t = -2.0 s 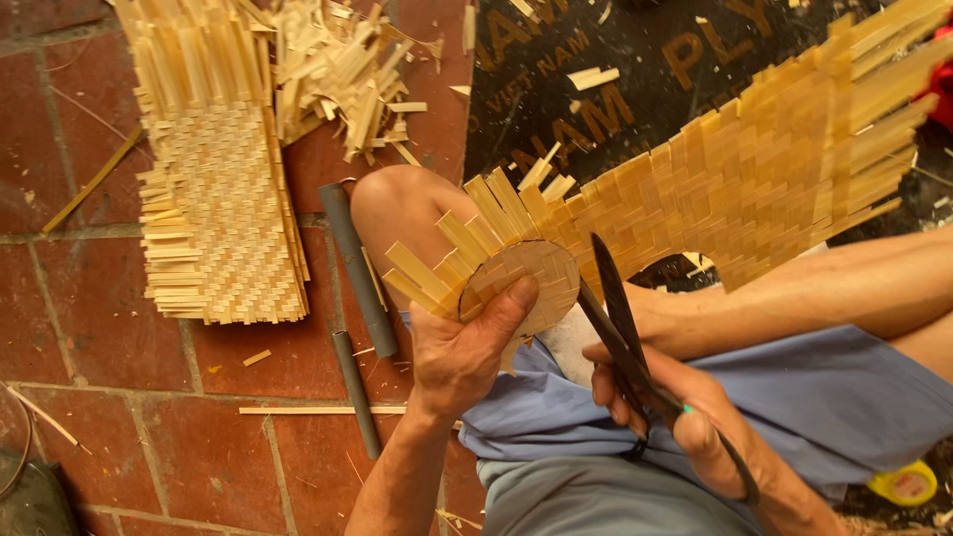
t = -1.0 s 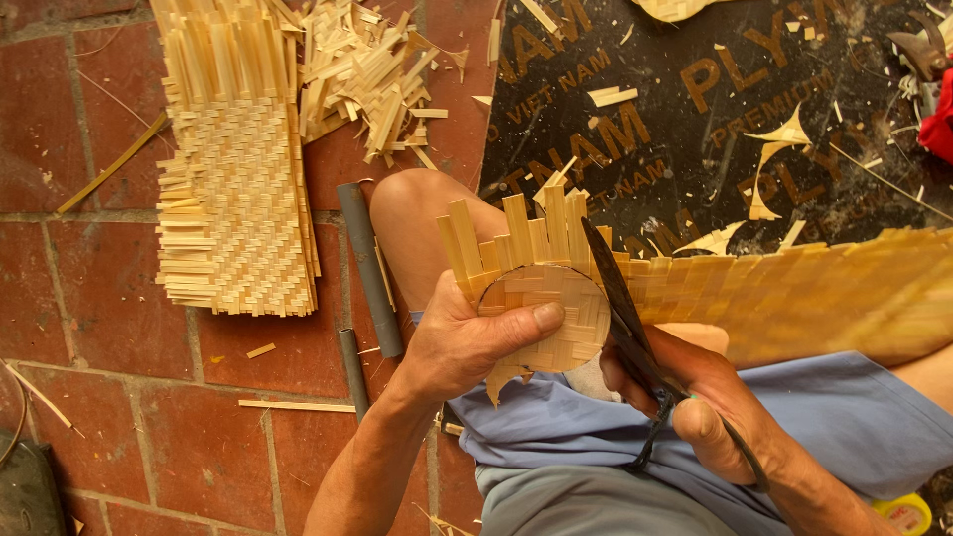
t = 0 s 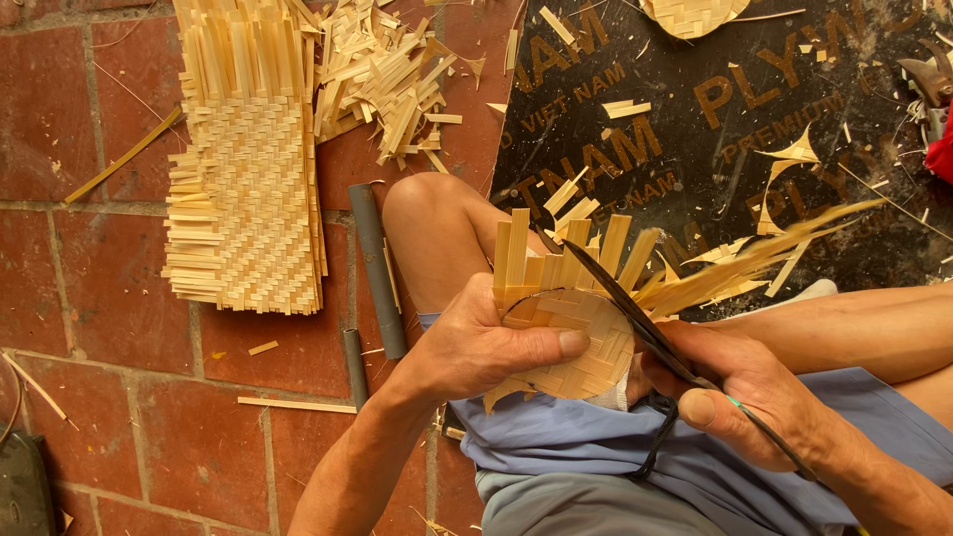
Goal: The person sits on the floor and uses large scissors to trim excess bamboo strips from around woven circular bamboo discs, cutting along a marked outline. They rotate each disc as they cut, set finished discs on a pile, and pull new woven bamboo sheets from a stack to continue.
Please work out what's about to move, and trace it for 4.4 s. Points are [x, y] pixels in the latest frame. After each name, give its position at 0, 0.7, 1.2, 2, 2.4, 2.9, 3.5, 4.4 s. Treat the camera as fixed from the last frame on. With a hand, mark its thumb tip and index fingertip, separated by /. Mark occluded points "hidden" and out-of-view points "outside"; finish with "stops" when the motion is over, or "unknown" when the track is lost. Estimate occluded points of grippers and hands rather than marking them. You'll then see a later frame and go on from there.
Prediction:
large black scissors: [667, 350] [687, 350] [697, 346] [822, 226] [847, 281] [690, 310] [677, 328] [693, 310]
woven bamboo template disc: [569, 342] [581, 358] [582, 372] [642, 313] [665, 261] [589, 244] [605, 265] [628, 281]
woven bamboo sheet with round cutouts: [737, 271] [694, 269] [605, 182] stops
woven bamboo disc: hidden hidden [576, 357] [634, 299] [668, 243] [590, 228] [607, 249] [628, 266]
left hand: [573, 343]/[592, 313] [585, 361]/[611, 329] [584, 377]/[608, 340] [476, 249]/[614, 304] [686, 269]/[682, 246] [598, 238]/[588, 212] [624, 265]/[622, 249] [644, 281]/[650, 267]
right hand: [684, 404]/[654, 360] [703, 406]/[646, 327] [693, 402]/[671, 345] [698, 294]/[722, 260] [713, 282]/[765, 252] [648, 347]/[659, 289] [644, 355]/[644, 294] [657, 358]/[653, 302]

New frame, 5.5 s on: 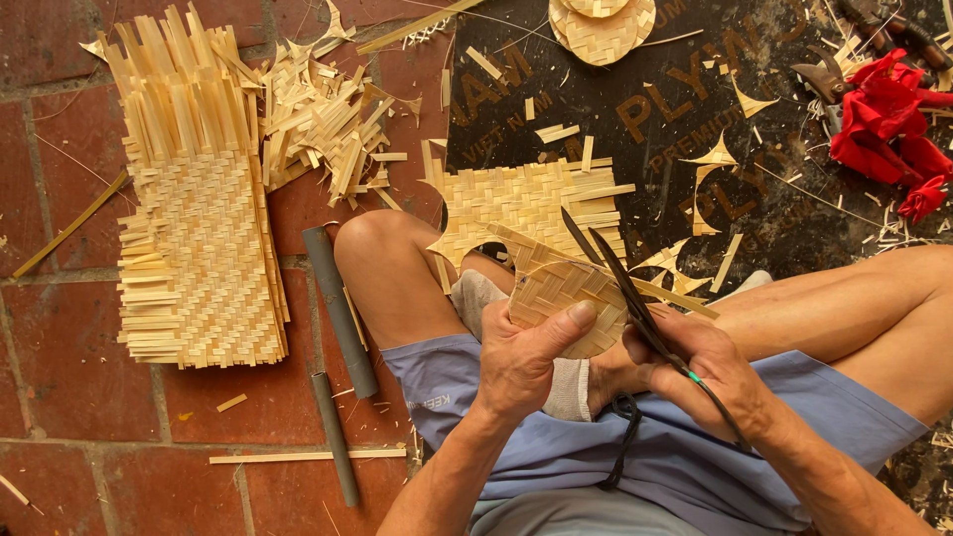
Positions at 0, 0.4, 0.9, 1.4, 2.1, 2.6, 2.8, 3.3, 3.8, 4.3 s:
large black scissors: [643, 320] [651, 325] [664, 334] [667, 342] [667, 344] [664, 349] [657, 348] [660, 346] [633, 365] [623, 386]
woven bamboo template disc: [569, 308] [571, 317] [574, 337] [584, 352] [578, 353] [571, 364] [567, 367] [565, 346] [547, 353] [536, 377]
woven bamboo disc: [566, 298] [568, 307] [569, 327] [580, 343] hidden hidden hidden hidden hidden hidden
left hand: [583, 311]/[595, 290] [588, 321]/[599, 301] [589, 342]/[602, 318] [598, 362]/[613, 339] [589, 370]/[599, 359] [584, 386]/[593, 349] [575, 389]/[591, 346] [557, 372]/[573, 328] [545, 377]/[565, 337] [542, 393]/[562, 370]
right hand: [644, 372]/[628, 343] [663, 371]/[639, 320] [680, 372]/[652, 334] [675, 376]/[632, 327] [680, 383]/[640, 326] [674, 380]/[626, 331] [666, 384]/[618, 332] [671, 375]/[636, 335] [655, 382]/[624, 321] [685, 403]/[623, 320]

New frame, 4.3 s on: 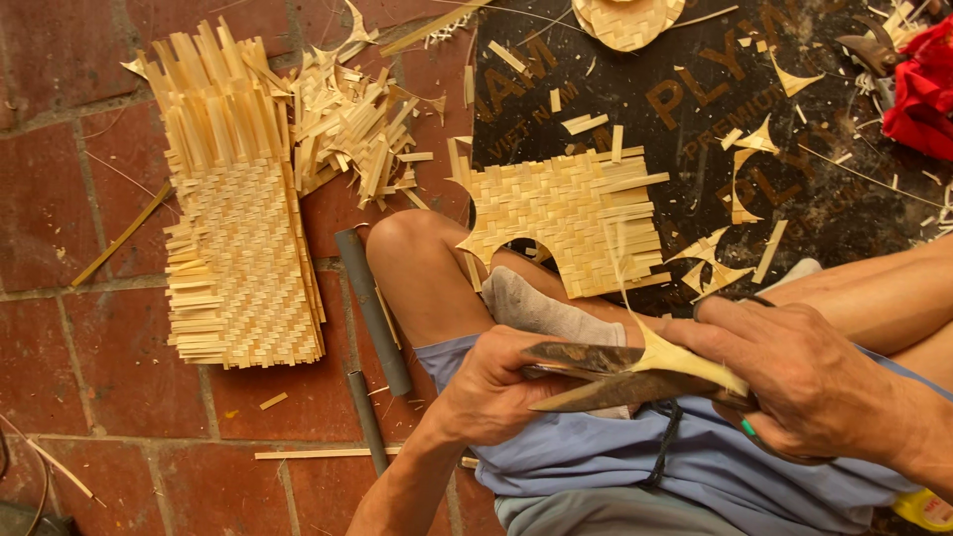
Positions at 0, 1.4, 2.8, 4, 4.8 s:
large black scissors: [663, 380] [842, 200] [771, 209] [525, 286] [524, 286]
woven bamboo template disc: [573, 372] [719, 223] [647, 286] [508, 340] [507, 340]
woven bamboo sheet with round cutouts: [566, 216] [566, 216] [571, 298] [584, 344] [580, 341]
woven bamboo disc: hidden [629, 126] [607, 41] stops
left hand: [580, 388]/[600, 365] [607, 99]/[611, 128] [480, 304]/[502, 305] [480, 348]/[501, 357] [470, 348]/[493, 364]
right hand: [730, 397]/[661, 313] [764, 234]/[776, 205] [703, 280]/[710, 228] [519, 323]/[521, 274] [513, 326]/[519, 276]

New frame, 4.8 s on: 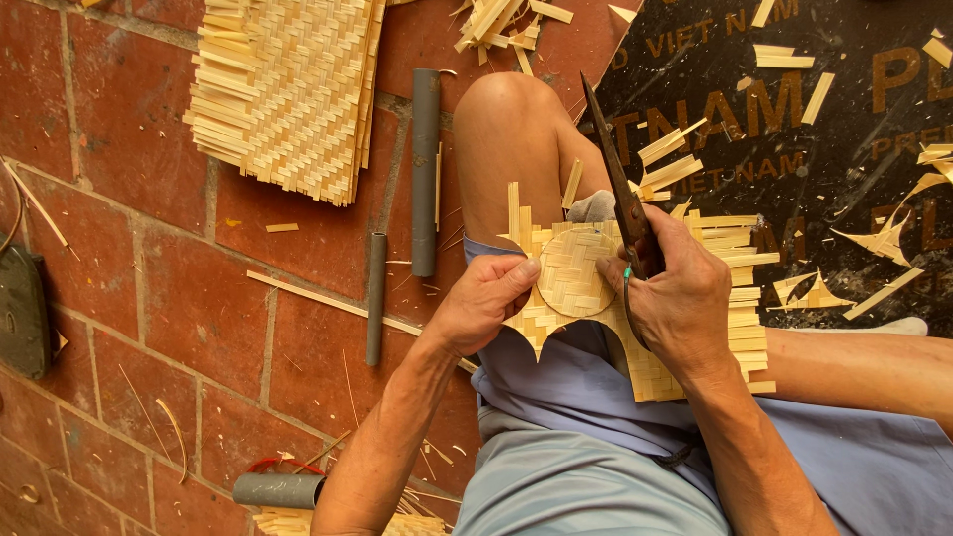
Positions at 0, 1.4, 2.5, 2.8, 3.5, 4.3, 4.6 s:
large black scissors: [633, 223] [708, 317] [694, 337] [689, 339] [670, 358] [702, 350] [713, 350]
woven bamboo template disc: [578, 272] [637, 230] [634, 271] [624, 271] [598, 255] [627, 290] [630, 300]
woven bamboo sheet with round cutouts: [677, 310] [903, 125] [882, 250] [864, 265] [802, 218] [839, 294] [844, 305]
left hand: [528, 264]/[543, 289] [634, 236]/[631, 188] [636, 277]/[648, 248] [625, 277]/[640, 248] [604, 264]/[619, 240] [629, 296]/[642, 279] [633, 308]/[648, 278]
right hand: [597, 262]/[633, 211] [699, 393]/[689, 289] [679, 379]/[645, 339] [696, 396]/[644, 345] [717, 430]/[620, 326] [740, 428]/[652, 350] [781, 435]/[667, 355]

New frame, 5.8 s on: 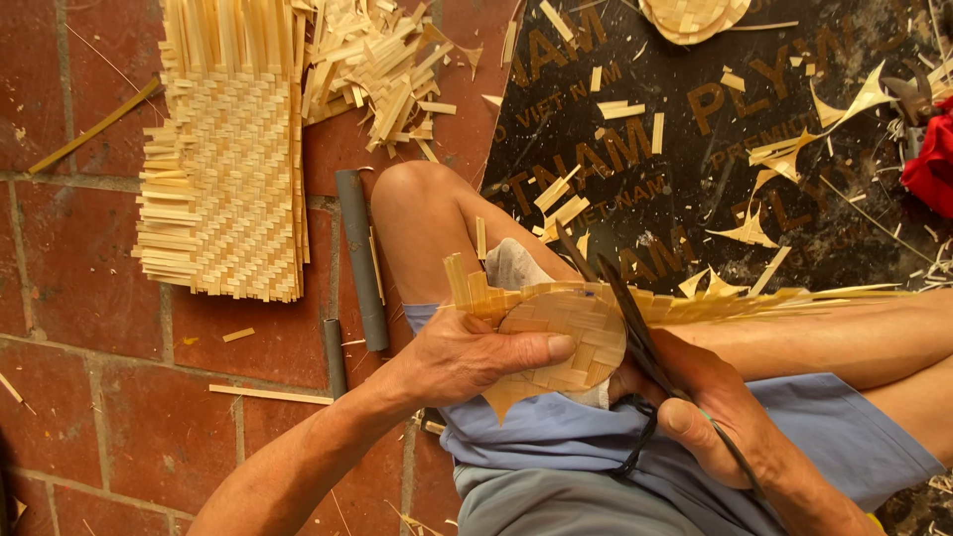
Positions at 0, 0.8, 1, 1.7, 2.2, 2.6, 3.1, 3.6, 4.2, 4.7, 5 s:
large black scissors: [648, 354] [662, 362] [668, 363] [666, 355] [672, 348] [694, 323] [636, 250] [814, 243] [656, 297] [649, 309] [656, 308]
woven bamboo template disc: [563, 341] [567, 351] [571, 351] [575, 366] [569, 379] [549, 366] [571, 335] [653, 236] [568, 225] [600, 242] [608, 245]
woven bamboo sheet with round cutouts: [737, 304] [734, 308] [722, 301] [682, 298] [653, 299] [665, 260] [688, 141] stops
left hand: [560, 347]/[581, 317] [564, 358]/[581, 327] [566, 360]/[580, 330] [568, 370]/[585, 323] [565, 388]/[601, 327] [541, 371]/[570, 331] [576, 349]/[589, 321] [541, 287]/[634, 238] [582, 222]/[556, 186] [617, 239]/[598, 208] [623, 247]/[610, 218]
right hand: [677, 411]/[625, 347] [684, 427]/[632, 319] [692, 429]/[641, 324] [677, 407]/[643, 327] [681, 405]/[654, 332] [711, 380]/[669, 284] [614, 325]/[608, 269] [693, 257]/[739, 221] [620, 321]/[636, 266] [620, 335]/[619, 311] [623, 338]/[627, 312]

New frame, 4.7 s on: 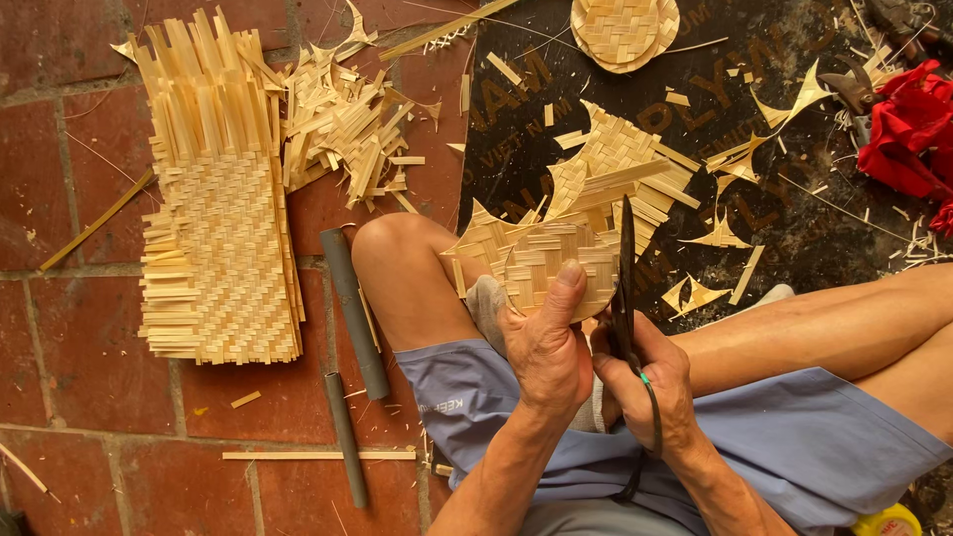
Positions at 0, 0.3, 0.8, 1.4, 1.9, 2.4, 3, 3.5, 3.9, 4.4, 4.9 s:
large black scissors: [625, 328] [632, 326] [640, 329] [645, 328] [647, 336] [654, 346] [661, 353] [665, 358] [664, 359] [660, 363] [650, 356]
woven bamboo template disc: [558, 274] [566, 276] [569, 287] [571, 306] [570, 318] [578, 336] [570, 350] [574, 361] [572, 366] [567, 375] [561, 358]
left hand: [572, 271]/[553, 242] [579, 277]/[565, 250] [583, 289]/[584, 270] [587, 314]/[591, 290] [582, 328]/[593, 307] [588, 349]/[602, 330] [581, 363]/[592, 343] [582, 379]/[598, 360] [577, 384]/[592, 368] [570, 398]/[569, 384] [562, 377]/[571, 355]
right hand: [602, 357]/[597, 333] [605, 359]/[605, 333] [619, 363]/[612, 333] [633, 373]/[620, 343] [644, 383]/[628, 351] [658, 386]/[644, 332] [670, 390]/[645, 354] [662, 390]/[642, 348] [672, 390]/[655, 361] [679, 396]/[645, 356] [666, 386]/[664, 371]

